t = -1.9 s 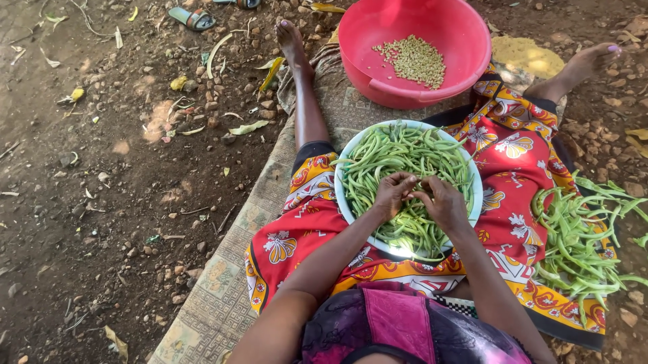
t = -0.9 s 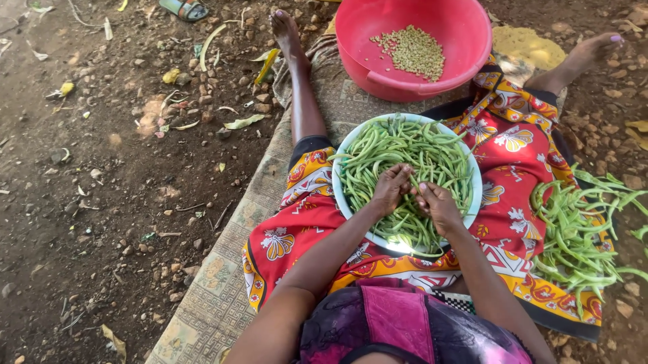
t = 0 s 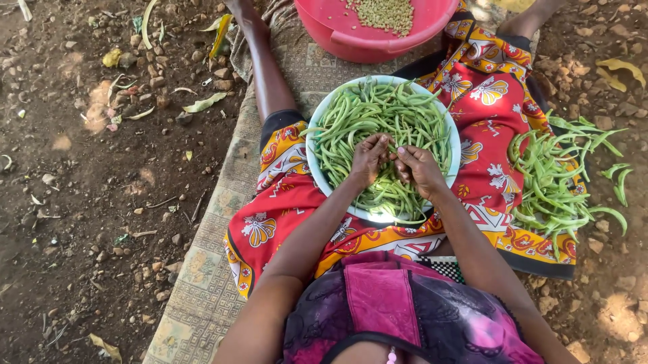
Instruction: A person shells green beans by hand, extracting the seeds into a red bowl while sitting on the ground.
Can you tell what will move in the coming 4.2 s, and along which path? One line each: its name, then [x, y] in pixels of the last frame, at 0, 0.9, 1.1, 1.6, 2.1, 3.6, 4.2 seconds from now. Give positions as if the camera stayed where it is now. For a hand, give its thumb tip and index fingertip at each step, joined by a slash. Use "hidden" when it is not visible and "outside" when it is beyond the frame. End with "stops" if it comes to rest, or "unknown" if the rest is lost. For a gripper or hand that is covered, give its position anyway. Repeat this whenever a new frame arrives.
left hand: [386, 135]/[393, 138] [392, 138]/[398, 137] [393, 140]/[398, 139] [403, 146]/[399, 140] [400, 147]/[398, 140] [400, 145]/[402, 147] [392, 140]/[401, 149]
right hand: [400, 148]/[392, 156] [400, 149]/[400, 150] [401, 151]/[398, 158] [404, 148]/[402, 153] [406, 152]/[401, 157] [409, 147]/[411, 153] [408, 142]/[414, 145]

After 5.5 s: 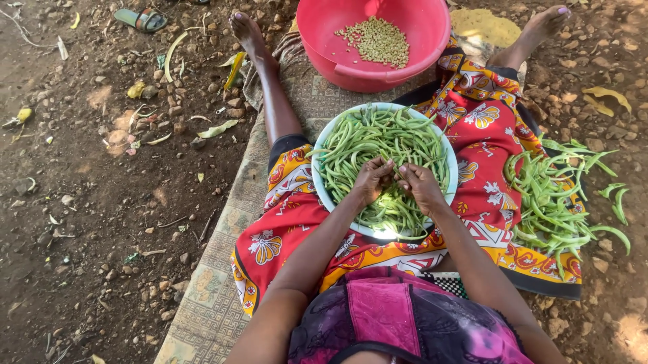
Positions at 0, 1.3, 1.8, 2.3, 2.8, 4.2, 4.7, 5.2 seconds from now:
left hand: [393, 159]/[390, 167] [401, 169]/[400, 173] [400, 162]/[397, 169] [383, 156]/[392, 171] [388, 166]/[396, 170] [400, 162]/[394, 166] [402, 164]/[399, 167] [404, 167]/[402, 166]
right hand: [404, 164]/[395, 171] [403, 170]/[396, 180] [407, 174]/[402, 178] [394, 165]/[397, 164] [386, 168]/[381, 169] [411, 164]/[407, 168] [417, 167]/[411, 175] [402, 167]/[403, 179]

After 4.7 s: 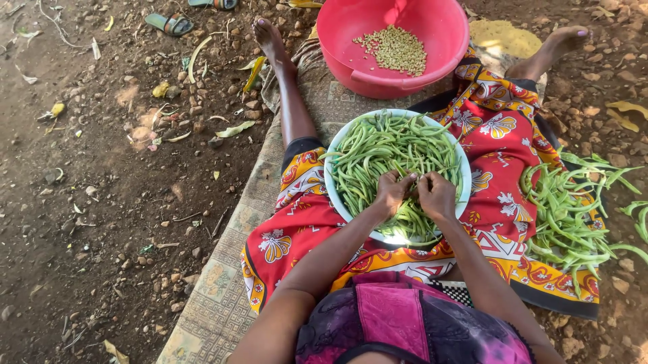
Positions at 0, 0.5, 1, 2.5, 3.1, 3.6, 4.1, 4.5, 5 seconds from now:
green bean pod: [416, 179] [412, 181] [419, 182] [418, 177] [426, 163] [411, 164] hidden hidden hidden
left hand: [414, 172]/[410, 175] [416, 174]/[414, 174] [417, 174]/[406, 177] [414, 176]/[408, 174] [410, 168]/[417, 176] [405, 167]/[407, 176] [394, 153]/[404, 169] [406, 163]/[413, 165] [403, 162]/[413, 164]
right hand: [428, 175]/[422, 183] [414, 175]/[414, 187] [422, 182]/[419, 182] [422, 175]/[413, 189] [432, 170]/[426, 171] [411, 166]/[402, 168] [518, 137]/[517, 127] [413, 130]/[413, 124] [406, 131]/[406, 124]

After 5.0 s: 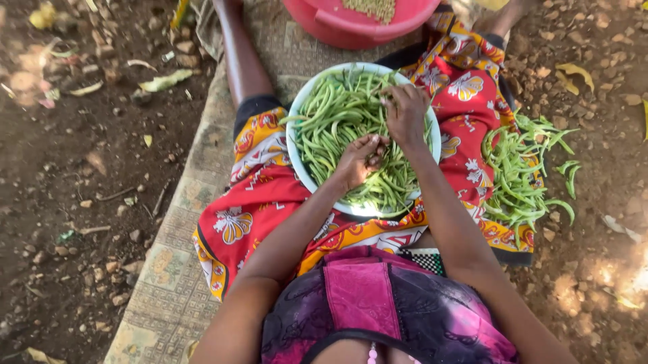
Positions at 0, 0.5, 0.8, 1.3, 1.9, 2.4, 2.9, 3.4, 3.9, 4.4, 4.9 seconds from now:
green bean pod: [385, 97] [393, 151] [389, 148] [382, 156] [384, 159] [385, 156] [390, 152] [392, 158] [391, 154] [390, 153] [395, 156]
left hand: [376, 137]/[386, 139] [374, 134]/[377, 135] [379, 132]/[379, 138] [380, 137]/[377, 146] [385, 141]/[384, 148] [387, 147]/[382, 150] [385, 141]/[388, 153] [394, 149]/[381, 160] [390, 152]/[385, 152] [390, 147]/[386, 159] [396, 156]/[389, 162]
right hand: [381, 100]/[382, 93] [400, 146]/[403, 146] [397, 145]/[397, 139] [390, 147]/[383, 156] [383, 157]/[388, 160] [392, 148]/[390, 155] [399, 151]/[400, 152] [399, 151]/[394, 159] [397, 151]/[395, 147] [394, 152]/[394, 152] [400, 148]/[391, 154]

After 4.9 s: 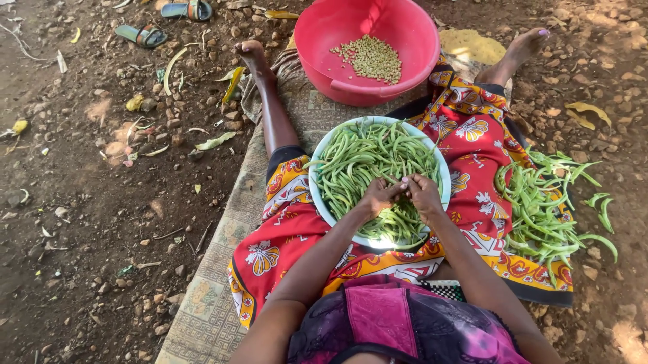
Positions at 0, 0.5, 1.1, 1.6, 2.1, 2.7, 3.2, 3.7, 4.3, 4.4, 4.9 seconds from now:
left hand: [404, 183]/[400, 189] [399, 175]/[397, 181] [398, 178]/[397, 180] [396, 172]/[398, 180] [398, 178]/[396, 182] [399, 178]/[400, 180] [399, 172]/[399, 181] [398, 176]/[400, 180] [398, 187]/[403, 187] [396, 185]/[403, 184] [407, 187]/[409, 194]
right hand: [408, 177]/[401, 183] [408, 183]/[406, 180] [407, 179]/[403, 185] [410, 172]/[410, 172] [406, 178]/[400, 182] [410, 173]/[409, 170] [406, 179]/[404, 178] [408, 180]/[406, 185] [409, 177]/[415, 167] [409, 175]/[422, 162] [412, 167]/[437, 159]

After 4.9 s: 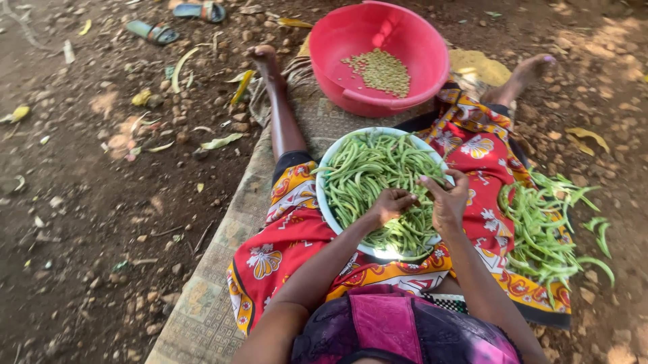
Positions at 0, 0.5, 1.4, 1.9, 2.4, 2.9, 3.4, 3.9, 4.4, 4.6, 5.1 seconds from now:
green bean pod: [419, 191] [413, 198] [405, 198] [403, 194] [400, 200] [399, 198] [402, 199] [406, 197] [411, 196] [405, 195] [404, 194]
left hand: [415, 196]/[416, 203] [411, 200]/[409, 195] [401, 188]/[402, 191] [401, 188]/[398, 189] [396, 183]/[395, 191] [392, 180]/[396, 187] [400, 185]/[399, 192] [406, 189]/[401, 198] [408, 194]/[405, 196] [403, 193]/[404, 197] [401, 186]/[399, 189]
right hand: [422, 176]/[448, 170] [410, 211]/[420, 164] [406, 201]/[404, 198] [406, 198]/[407, 193] [408, 201]/[402, 202] [407, 200]/[401, 204] [407, 198]/[406, 202] [405, 199]/[407, 200] [417, 192]/[416, 200] [412, 191]/[413, 188] [412, 194]/[409, 194]

